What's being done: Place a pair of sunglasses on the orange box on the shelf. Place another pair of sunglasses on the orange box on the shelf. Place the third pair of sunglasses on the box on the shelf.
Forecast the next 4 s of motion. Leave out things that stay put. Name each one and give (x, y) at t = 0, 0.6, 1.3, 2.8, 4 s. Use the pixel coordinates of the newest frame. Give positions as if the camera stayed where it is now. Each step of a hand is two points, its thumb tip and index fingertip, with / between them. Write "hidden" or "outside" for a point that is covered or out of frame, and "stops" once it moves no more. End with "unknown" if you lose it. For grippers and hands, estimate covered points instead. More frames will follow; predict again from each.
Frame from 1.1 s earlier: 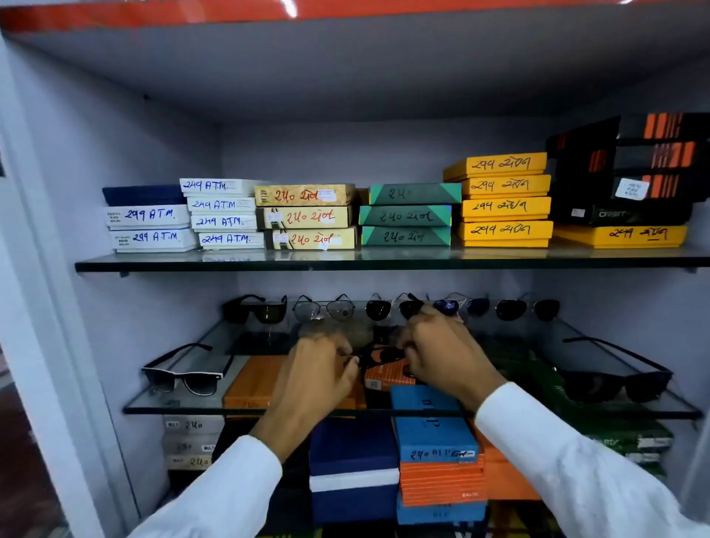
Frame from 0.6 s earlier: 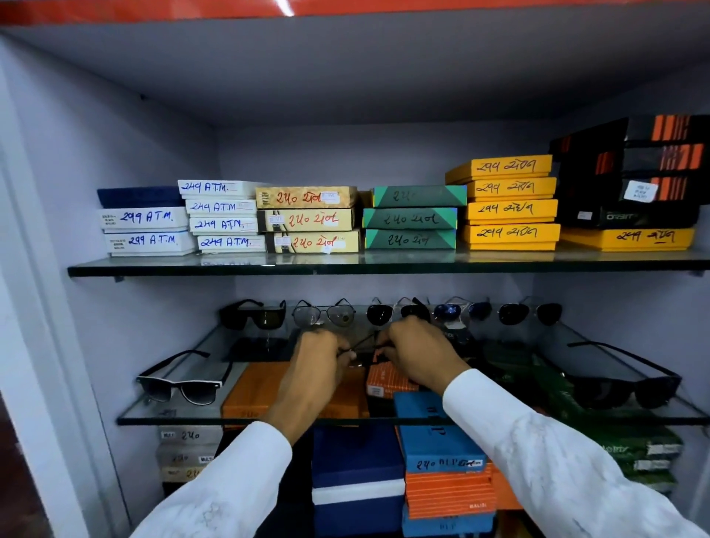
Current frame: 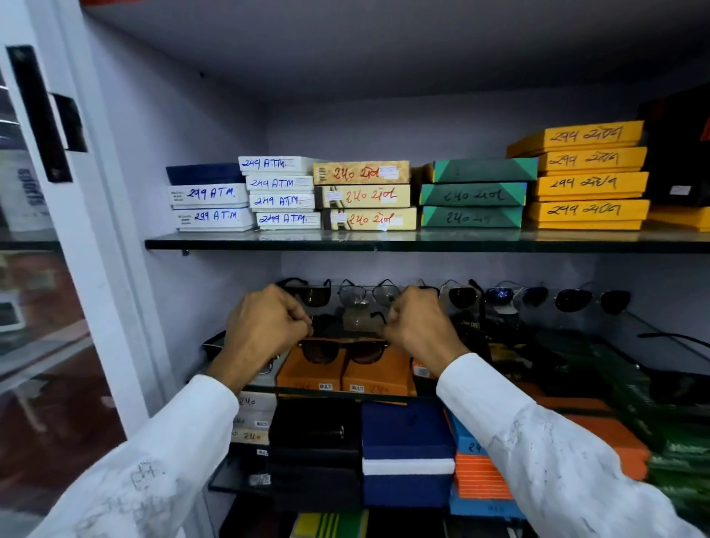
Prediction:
brown-tinted sunglasses: hidden hidden (474, 346) (441, 365) (428, 354)
dark sunglasses: hidden hidden hidden (536, 363) (552, 369)
left hand: (307, 325)/(310, 324) (363, 321)/(354, 325) (482, 359)/(469, 356) (483, 317)/(480, 322) (505, 337)/(501, 337)
right hand: (387, 329)/(391, 327) (411, 320)/(430, 341) (478, 322)/(475, 321) (529, 349)/(540, 347) (589, 341)/(607, 339)

